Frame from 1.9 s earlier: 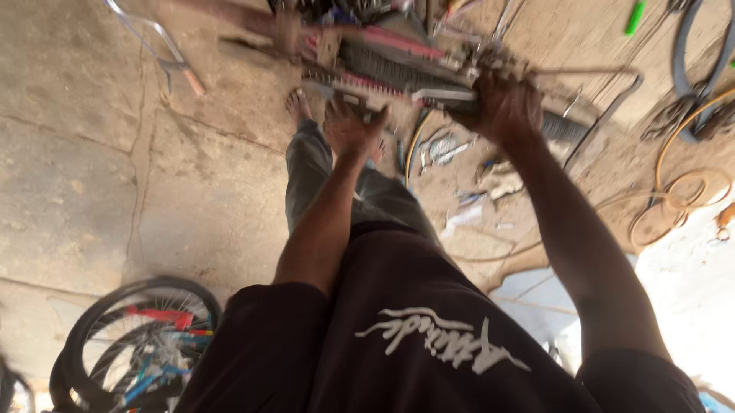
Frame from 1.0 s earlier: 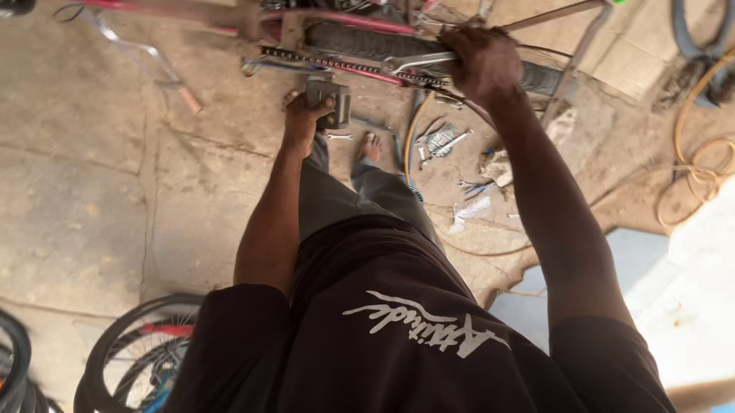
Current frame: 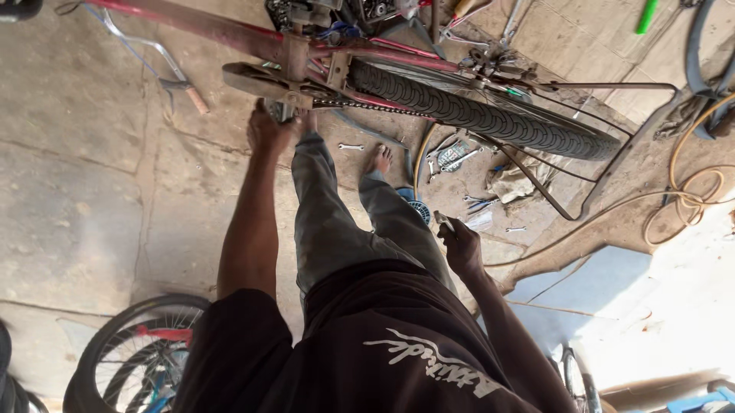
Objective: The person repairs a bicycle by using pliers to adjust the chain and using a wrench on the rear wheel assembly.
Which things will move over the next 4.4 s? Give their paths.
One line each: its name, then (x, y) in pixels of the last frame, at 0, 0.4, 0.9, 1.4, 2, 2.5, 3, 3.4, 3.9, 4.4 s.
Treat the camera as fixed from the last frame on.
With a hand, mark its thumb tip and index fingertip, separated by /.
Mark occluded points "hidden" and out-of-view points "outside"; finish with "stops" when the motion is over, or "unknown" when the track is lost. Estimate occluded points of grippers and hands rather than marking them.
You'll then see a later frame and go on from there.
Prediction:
red bicycle: (327, 67) (312, 56) (325, 65) (314, 70) (306, 62) (328, 34) (353, 40) (354, 44) (348, 38) (372, 55)
large silver wrench: (444, 221) (443, 221) (439, 220) (433, 222) (430, 214) (443, 229) (440, 224) (437, 226) (439, 230) (437, 221)
left hand: (299, 117)/(274, 100) (252, 76)/(259, 76) (335, 119)/(319, 109) (364, 137)/(350, 131) (351, 137)/(335, 128) (281, 96)/(269, 91) (386, 122)/(387, 110) (272, 95)/(264, 76) (255, 73)/(246, 46) (409, 150)/(409, 133)
right hand: (443, 226)/(441, 219) (442, 230)/(440, 225) (439, 229)/(436, 222) (433, 226)/(430, 222) (430, 222)/(427, 217) (445, 244)/(441, 238) (443, 235)/(440, 231) (440, 235)/(437, 234) (444, 238)/(442, 236) (441, 232)/(438, 230)

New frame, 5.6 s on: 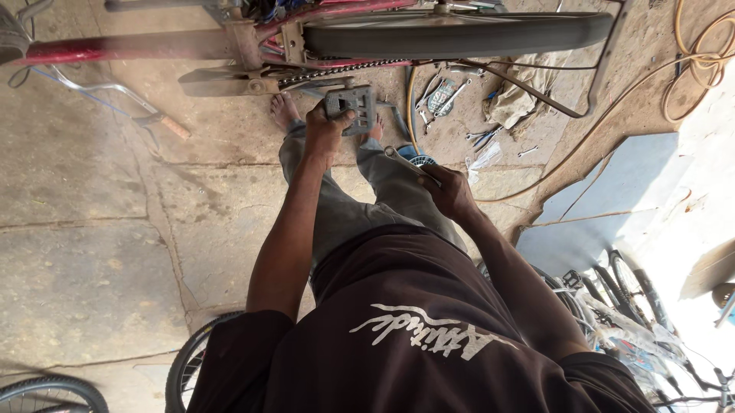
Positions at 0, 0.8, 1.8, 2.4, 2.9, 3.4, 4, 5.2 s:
red bicycle: (281, 44) (277, 43) (271, 44) (272, 41) (267, 31) (294, 30) (273, 10) (266, 22)
large silver wrench: (410, 165) (416, 113) (402, 89) (398, 71) (417, 46) (399, 20) (372, 73) hidden
left hand: (353, 113)/(350, 106) (344, 113)/(341, 106) (342, 111)/(339, 104) (337, 108)/(333, 102) (332, 108)/(324, 106) (308, 31)/(299, 22) outside outside
right hand: (421, 179)/(423, 167) (429, 136)/(429, 127) (416, 116)/(412, 106) (405, 102)/(400, 100) (416, 80)/(409, 86) (399, 50)/(394, 58) (376, 82)/(351, 83) (347, 54)/(345, 44)

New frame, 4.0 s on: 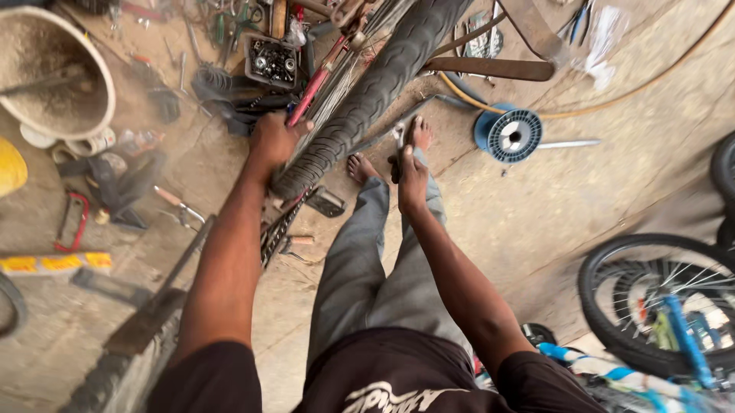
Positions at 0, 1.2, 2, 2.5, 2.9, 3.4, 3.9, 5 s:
red bicycle: (293, 178) (294, 193) (304, 194) (316, 194) (318, 184) (312, 188) (291, 186) (273, 155)
large silver wrench: (400, 140) hidden hidden hidden hidden hidden (459, 158) hidden
left hand: (312, 127)/(298, 122) (294, 138)/(285, 131) (301, 139)/(292, 132) (314, 140)/(305, 132) (319, 131)/(311, 123) (314, 135)/(306, 129) (295, 2)/outside (284, 16)/(277, 10)
right hand: (409, 147)/(389, 161) (374, 122)/(367, 113) (385, 126)/(389, 116) (404, 120)/(391, 112) (406, 125)/(388, 121) (422, 125)/(399, 117) (497, 157)/(471, 157) unknown

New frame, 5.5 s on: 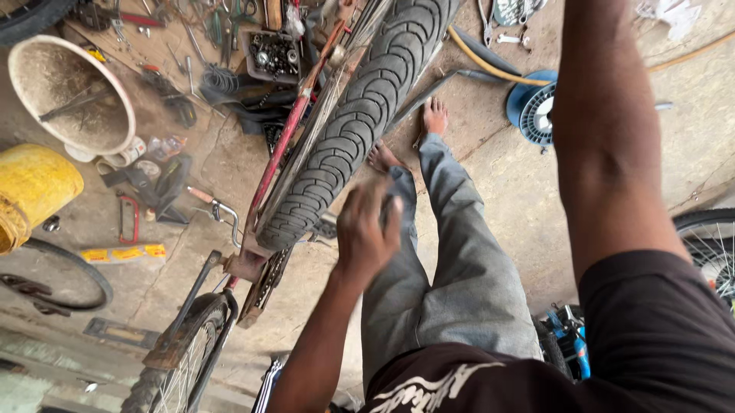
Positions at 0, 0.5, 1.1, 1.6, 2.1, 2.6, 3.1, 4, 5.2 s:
red bicycle: (294, 211) (292, 217) (299, 211) (317, 194) (366, 96) (346, 128) (280, 221) (264, 234) (264, 238)
large silver wrench: hidden hidden (545, 75) (502, 152) (514, 5) stops
metal pliers: (486, 21) (486, 21) (486, 21) (486, 21) (494, 10) (497, 66) (463, 141) (423, 132) (415, 138)
left hand: (396, 198)/(388, 178) (411, 134)/(388, 120) (433, 113)/(405, 78) (444, 108)/(425, 66) (411, 145)/(381, 115) (399, 161)/(368, 135) (394, 137)/(374, 104) (396, 126)/(373, 88) (386, 122)/(370, 94)

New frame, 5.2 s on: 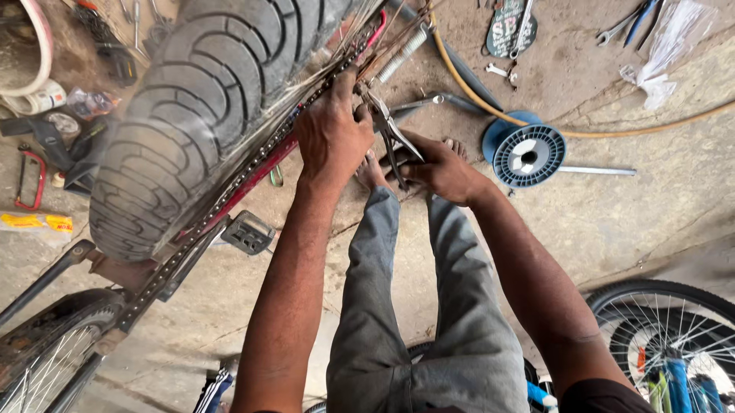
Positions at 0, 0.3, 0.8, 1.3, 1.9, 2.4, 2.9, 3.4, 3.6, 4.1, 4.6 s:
red bicycle: (178, 206) (179, 200) (203, 208) (211, 195) (243, 221) (248, 223) (250, 219) (255, 220) (249, 222) hidden hidden
metal pliers: (390, 131) (395, 116) (410, 123) (394, 149) (379, 274) (375, 264) (386, 274) (427, 277) (432, 276) (432, 272) (421, 267)
left hand: (363, 107)/(351, 67) (367, 109)/(357, 61) (380, 110)/(371, 72) (324, 166)/(312, 157) (321, 170)/(307, 159) (323, 172)/(306, 157) (331, 167)/(311, 147) (336, 171)/(303, 143) (326, 166)/(295, 145) unknown
right hand: (399, 169)/(391, 129) (405, 157)/(388, 123) (413, 159)/(415, 128) (414, 172)/(418, 133) (420, 268)/(422, 248) (417, 258)/(419, 239) (419, 266)/(422, 249) (443, 274)/(446, 261) (446, 273)/(449, 259) (450, 272)/(452, 255) (448, 264)/(449, 247)

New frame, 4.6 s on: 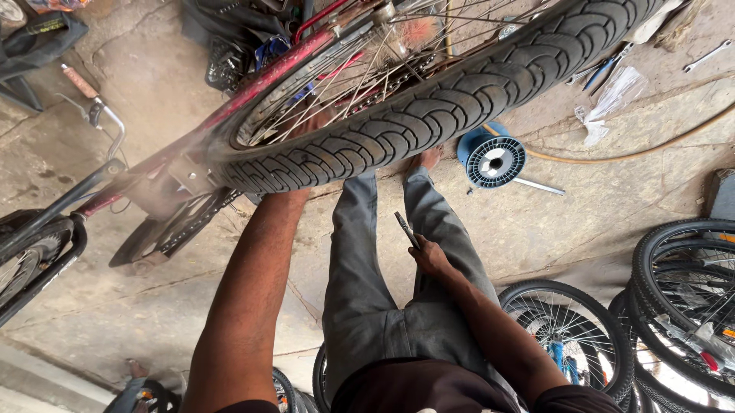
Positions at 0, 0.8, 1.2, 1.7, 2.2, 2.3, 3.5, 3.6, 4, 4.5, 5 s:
red bicycle: hidden hidden hidden hidden hidden hidden hidden (240, 144) (237, 147) (248, 142) (260, 143)
metal pliers: (408, 232) (398, 233) (397, 232) (392, 228) (395, 228) (396, 225) (401, 221) (402, 224) (407, 224) (415, 222) (421, 221)
right hand: (409, 246)/(413, 232) (401, 249)/(404, 236) (400, 246)/(403, 233) (397, 244)/(400, 232) (397, 244)/(401, 230) (398, 242)/(402, 229) (404, 240)/(408, 228) (404, 240)/(409, 227) (408, 240)/(414, 227) (417, 240)/(420, 230) (423, 239)/(426, 228)

